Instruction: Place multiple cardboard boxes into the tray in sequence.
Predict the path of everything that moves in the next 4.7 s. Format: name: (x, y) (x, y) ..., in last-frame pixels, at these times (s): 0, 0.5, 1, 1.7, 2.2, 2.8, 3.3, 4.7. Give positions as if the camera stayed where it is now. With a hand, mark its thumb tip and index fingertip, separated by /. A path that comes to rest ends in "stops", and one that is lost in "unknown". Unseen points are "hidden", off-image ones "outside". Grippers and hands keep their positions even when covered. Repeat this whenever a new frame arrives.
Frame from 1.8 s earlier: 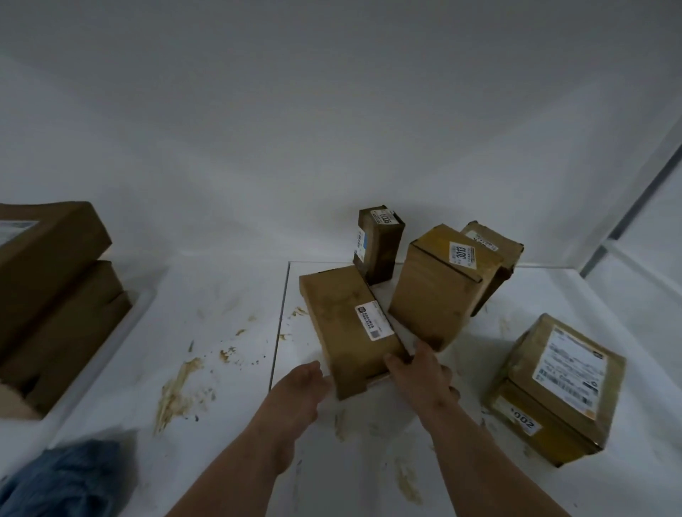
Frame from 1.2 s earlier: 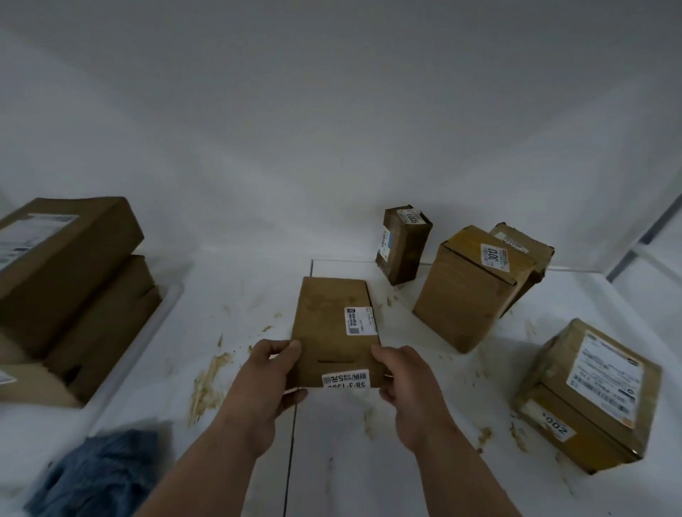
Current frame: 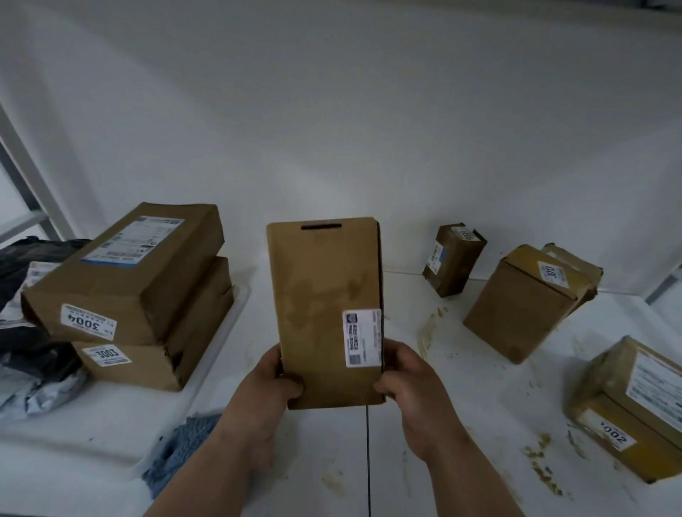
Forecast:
flat brown cardboard box: (327, 312) (365, 323) (357, 365) (326, 282) (181, 245) (124, 236) (122, 235) hidden
left hand: (300, 390)/(305, 347) (295, 358)/(297, 320) (285, 338)/(308, 326) (255, 321)/(261, 285) (77, 267)/(77, 249) (29, 263)/(37, 235) (9, 258)/(9, 223) (475, 335)/(481, 352)
right hand: (378, 387)/(367, 340) (353, 367)/(360, 344) (377, 370)/(371, 339) (343, 317)/(334, 305) (196, 258)/(216, 251) (54, 256)/(135, 226) (89, 268)/(150, 236) (530, 311)/(544, 278)

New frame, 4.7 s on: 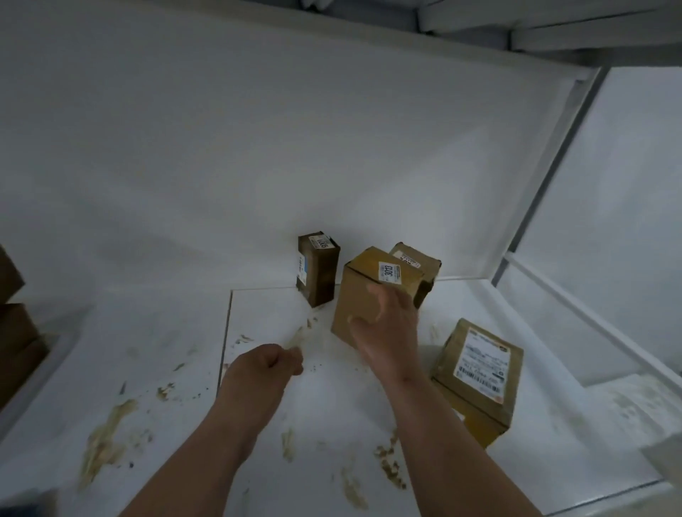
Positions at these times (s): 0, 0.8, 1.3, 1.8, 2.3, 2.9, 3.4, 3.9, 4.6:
yellow-taped cardboard box labeled 3013: (373, 293) (354, 312) (334, 363) (298, 354) (272, 343) (255, 356) (253, 357) (248, 369) (227, 359)
left hand: (297, 349)/(305, 366) (296, 346)/(294, 342) (288, 353)/(297, 363) (243, 359)/(265, 368) (202, 364)/(229, 367) (175, 425)/(195, 359) (168, 412)/(183, 367) (171, 388)/(180, 362) (144, 396)/(164, 394)
right hand: (357, 314)/(371, 279) (360, 294)/(397, 270) (368, 346)/(367, 342) (348, 333)/(340, 328) (321, 330)/(311, 325) (268, 415)/(273, 351) (250, 426)/(264, 362) (244, 415)/(264, 370) (248, 379)/(252, 348)

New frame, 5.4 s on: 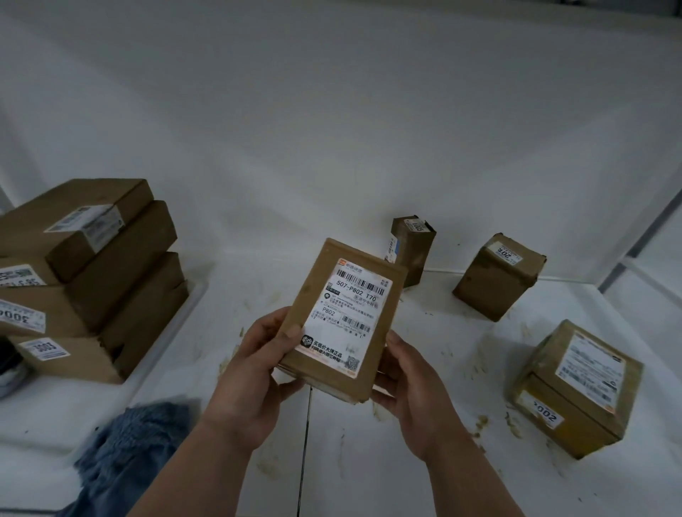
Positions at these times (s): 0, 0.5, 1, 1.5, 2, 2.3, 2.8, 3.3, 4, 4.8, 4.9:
yellow-taped cardboard box labeled 3013: (343, 320) (364, 343) (356, 354) (285, 343) (216, 341) (190, 356) (237, 330) (260, 325) (282, 319) (253, 299) (232, 300)
left hand: (304, 333)/(303, 319) (356, 346)/(322, 299) (286, 299)/(306, 297) (219, 302)/(235, 277) (131, 317)/(146, 285) (60, 305)/(114, 301) (152, 315)/(167, 295) (163, 315)/(183, 304) (202, 335)/(224, 332) (177, 323)/(192, 330) (155, 315)/(176, 320)
right hand: (382, 336)/(367, 346) (412, 328)/(406, 322) (419, 348)/(390, 344) (348, 349)/(320, 345) (282, 376)/(265, 359) (263, 379)/(254, 363) (302, 361)/(289, 334) (329, 338)/(336, 299) (358, 316)/(347, 301) (285, 323)/(286, 299) (275, 314)/(271, 297)

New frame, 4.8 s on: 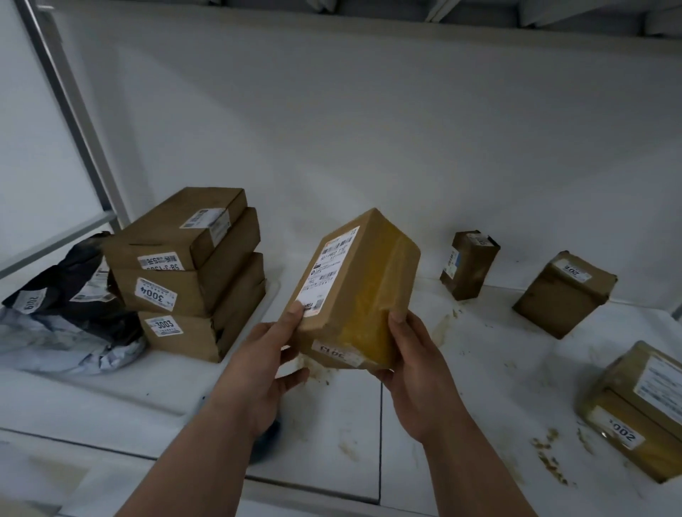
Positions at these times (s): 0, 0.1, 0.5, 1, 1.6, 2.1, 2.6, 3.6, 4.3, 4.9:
yellow-taped cardboard box labeled 3013: (355, 291) (337, 291) (252, 250) (110, 212) outside outside (48, 249) (91, 264) (91, 264) hidden
left hand: (298, 305)/(299, 315) (283, 297)/(287, 306) (179, 254)/(203, 260) outside/(22, 208) outside outside (14, 251)/(27, 256) (48, 289)/(54, 293) (216, 363)/(227, 357) (436, 404)/(449, 388)
right hand: (396, 310)/(383, 294) (385, 302)/(369, 291) (314, 265)/(292, 257) (201, 242)/(195, 228) (10, 232)/(87, 218) (6, 279)/(21, 247) (22, 300)/(79, 252) (47, 331)/(65, 309) (226, 374)/(204, 360) (478, 438)/(458, 413)

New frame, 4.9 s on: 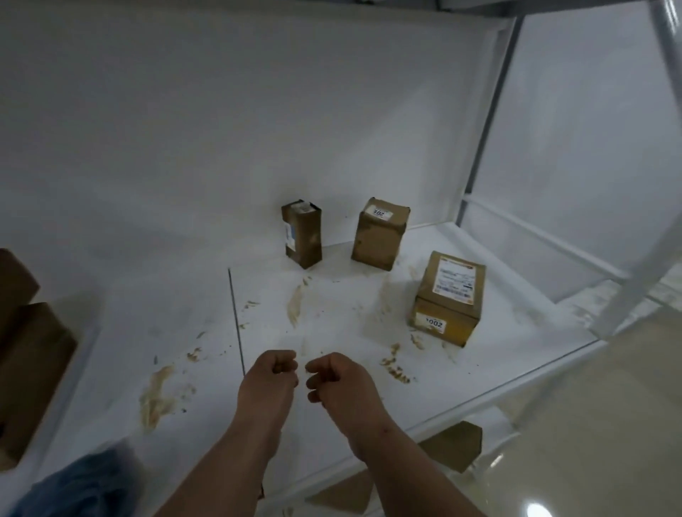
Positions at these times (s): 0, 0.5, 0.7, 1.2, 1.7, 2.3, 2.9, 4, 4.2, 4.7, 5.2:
yellow-taped cardboard box labeled 2001: (450, 297) (450, 297) (450, 297) (452, 300) (444, 280) (381, 286) (316, 315) (240, 366) (241, 368) (245, 336) (262, 336)
left hand: (289, 376)/(297, 356) (359, 340)/(360, 324) (383, 313)/(382, 308) (441, 303)/(434, 296) (426, 288)/(436, 293) (354, 317)/(362, 304) (280, 346)/(288, 326) (162, 386)/(185, 372) (164, 387)/(189, 366) (187, 372)/(202, 345) (200, 343)/(209, 326)
right hand: (327, 388)/(307, 375) (405, 332)/(400, 321) (448, 309)/(451, 296) (485, 293)/(487, 293) (481, 317)/(478, 309) (424, 325)/(426, 318) (364, 317)/(353, 312) (245, 348)/(248, 319) (253, 346)/(246, 318) (282, 336)/(273, 306) (296, 337)/(286, 309)

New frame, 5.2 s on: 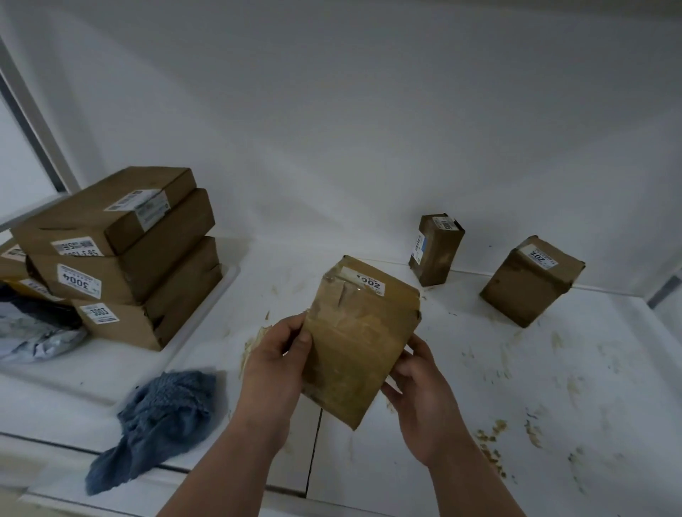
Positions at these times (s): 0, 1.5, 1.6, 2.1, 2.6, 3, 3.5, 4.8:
yellow-taped cardboard box labeled 2001: (357, 339) (380, 345) (382, 347) (371, 356) (303, 337) (99, 322) outside outside
left hand: (303, 328)/(316, 316) (341, 307)/(354, 327) (338, 311)/(357, 332) (342, 343)/(346, 343) (252, 341)/(272, 331) outside/(41, 316) outside outside
right hand: (391, 362)/(391, 327) (439, 343)/(386, 357) (438, 346)/(390, 360) (425, 354)/(389, 353) (355, 361)/(332, 352) (118, 414)/(175, 352) outside outside/(3, 229)

